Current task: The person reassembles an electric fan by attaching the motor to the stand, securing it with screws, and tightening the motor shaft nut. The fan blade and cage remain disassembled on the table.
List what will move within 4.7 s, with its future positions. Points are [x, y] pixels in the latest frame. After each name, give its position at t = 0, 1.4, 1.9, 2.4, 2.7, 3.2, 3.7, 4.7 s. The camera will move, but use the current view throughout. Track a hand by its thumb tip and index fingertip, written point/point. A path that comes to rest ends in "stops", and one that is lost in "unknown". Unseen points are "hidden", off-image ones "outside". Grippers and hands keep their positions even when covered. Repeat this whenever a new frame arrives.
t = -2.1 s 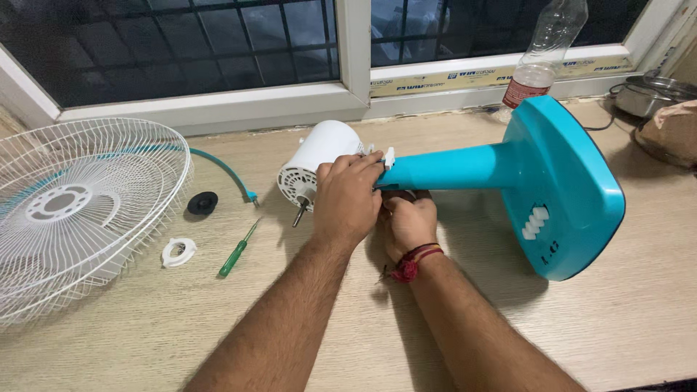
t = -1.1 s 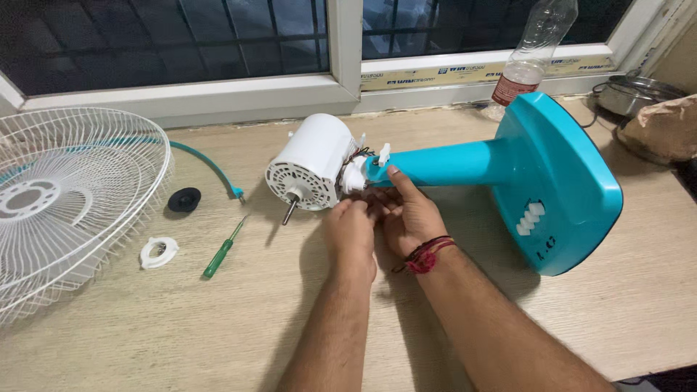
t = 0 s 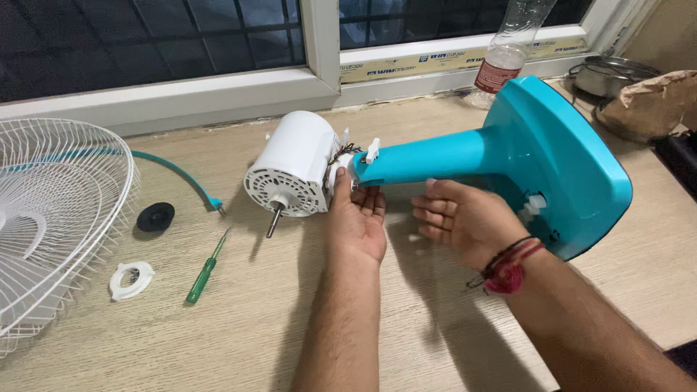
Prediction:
teal fan stand with white motor: [452, 155] [439, 144] [427, 152] [419, 151] [426, 149] [459, 137] [448, 138] [454, 138]
green screwdriver: [208, 268] [208, 268] [208, 268] [193, 293] [259, 142] [370, 104] [367, 117] [371, 118]
left hand: [339, 172]/[353, 173] [336, 193]/[343, 186] [324, 198]/[336, 181] [332, 196]/[338, 184] [339, 197]/[344, 183] [343, 189]/[349, 178] stops
right hand: [432, 179]/[423, 189] [362, 167]/[370, 163] [244, 261]/[230, 251] [208, 286]/[198, 288] [267, 142]/[233, 101] [372, 89]/[366, 66] [370, 99]/[358, 84] [372, 101]/[368, 81]

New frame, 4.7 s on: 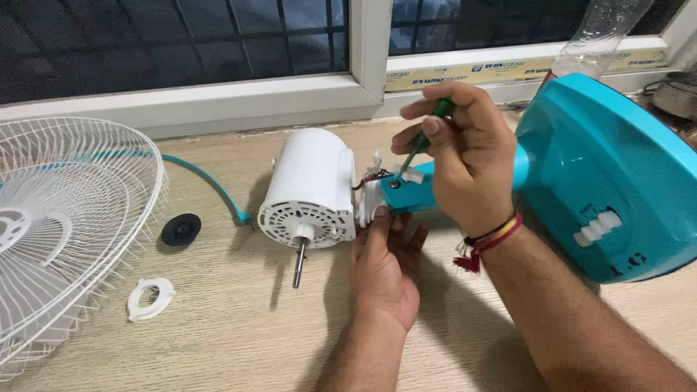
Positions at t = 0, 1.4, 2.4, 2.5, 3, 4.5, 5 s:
teal fan stand with white motor: [518, 166] [488, 155] stops
green screwdriver: [421, 139] [382, 136] [388, 130] [387, 131] [389, 128] [389, 130] [383, 130]
left hand: [380, 209]/[386, 209] [366, 198]/[369, 198] [365, 197]/[367, 193] stops
right hand: [427, 121]/[424, 97] [378, 110]/[371, 93] [398, 100]/[397, 89] [391, 105]/[396, 92] [402, 100]/[393, 84] [396, 103]/[388, 85] [386, 109]/[381, 93]

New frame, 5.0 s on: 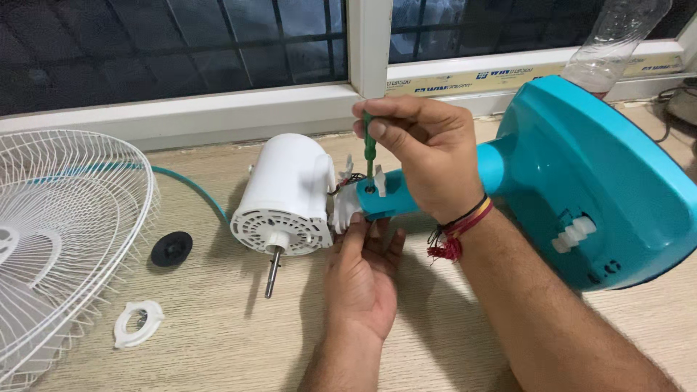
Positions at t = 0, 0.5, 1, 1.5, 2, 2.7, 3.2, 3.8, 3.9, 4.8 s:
teal fan stand with white motor: [485, 169] [482, 170] [484, 169] [482, 169] [490, 167] [484, 167] [485, 167] [490, 166] [490, 166] [458, 192]
right hand: [372, 127]/[366, 109] [372, 123]/[376, 107] [369, 134]/[360, 117] [367, 134]/[362, 110] [373, 119]/[377, 107] [359, 144]/[351, 126] [360, 147]/[351, 128] [371, 130]/[351, 123] [368, 129]/[346, 123] [375, 147]/[371, 131]

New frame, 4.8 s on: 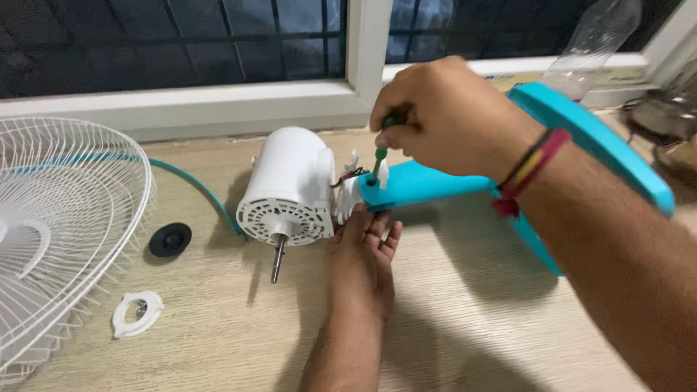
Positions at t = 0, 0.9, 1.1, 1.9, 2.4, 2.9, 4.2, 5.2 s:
teal fan stand with white motor: [457, 183] [432, 197] [431, 193] [448, 185] [422, 198] [492, 144] [512, 118] [512, 119]
right hand: [386, 139]/[382, 124] [376, 175]/[390, 170] [376, 174]/[382, 167] [387, 161]/[394, 153] [371, 178]/[381, 166] [364, 199]/[374, 186] [386, 186]/[384, 178] [369, 180]/[371, 170]

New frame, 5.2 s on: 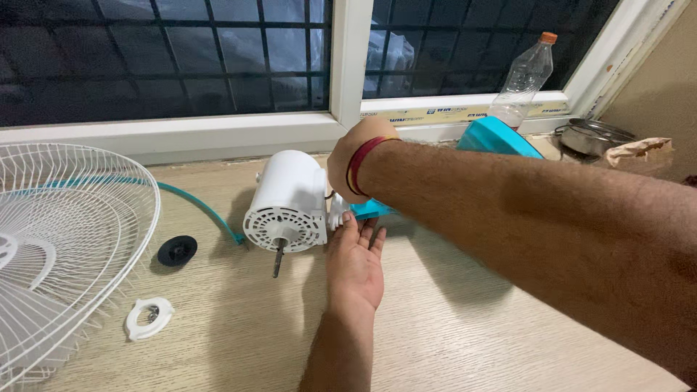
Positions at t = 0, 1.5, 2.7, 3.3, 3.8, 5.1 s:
teal fan stand with white motor: [470, 139] [413, 204] [460, 146] [444, 169] [412, 205] [430, 172]
left hand: [345, 214]/[360, 208] [346, 213]/[359, 205] [344, 212]/[357, 206] [346, 212]/[354, 204] [344, 209]/[356, 203] [301, 210]/[269, 191]
right hand: [364, 189]/[364, 182] [371, 182]/[378, 177] [374, 194]/[377, 189] [370, 193]/[369, 190] [383, 184]/[379, 180] [401, 186]/[404, 201]

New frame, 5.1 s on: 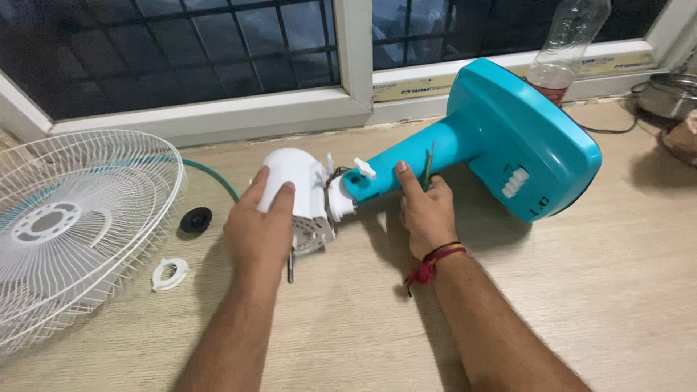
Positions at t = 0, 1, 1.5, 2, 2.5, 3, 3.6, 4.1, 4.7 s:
teal fan stand with white motor: [430, 150] [417, 140] [417, 141] [415, 143] [416, 146] [416, 142] [413, 148] [416, 145] [416, 143]
green screwdriver: [428, 168] [418, 166] [418, 168] [415, 196] [380, 235] [384, 226] [390, 218] [376, 202] hidden
left hand: [291, 188]/[266, 169] [366, 165]/[337, 165] [372, 159]/[347, 188] [377, 170]/[343, 197] [369, 190]/[354, 158] [366, 173]/[357, 168] [358, 191]/[358, 159] [360, 187]/[356, 160] [360, 186]/[354, 164]
right hand: [400, 165]/[408, 181] [399, 167]/[397, 175] [401, 168]/[396, 174] [420, 206]/[411, 218] [380, 245]/[378, 240] [378, 230]/[390, 220] [381, 222]/[393, 209] [367, 207]/[380, 194] [366, 209]/[371, 198]

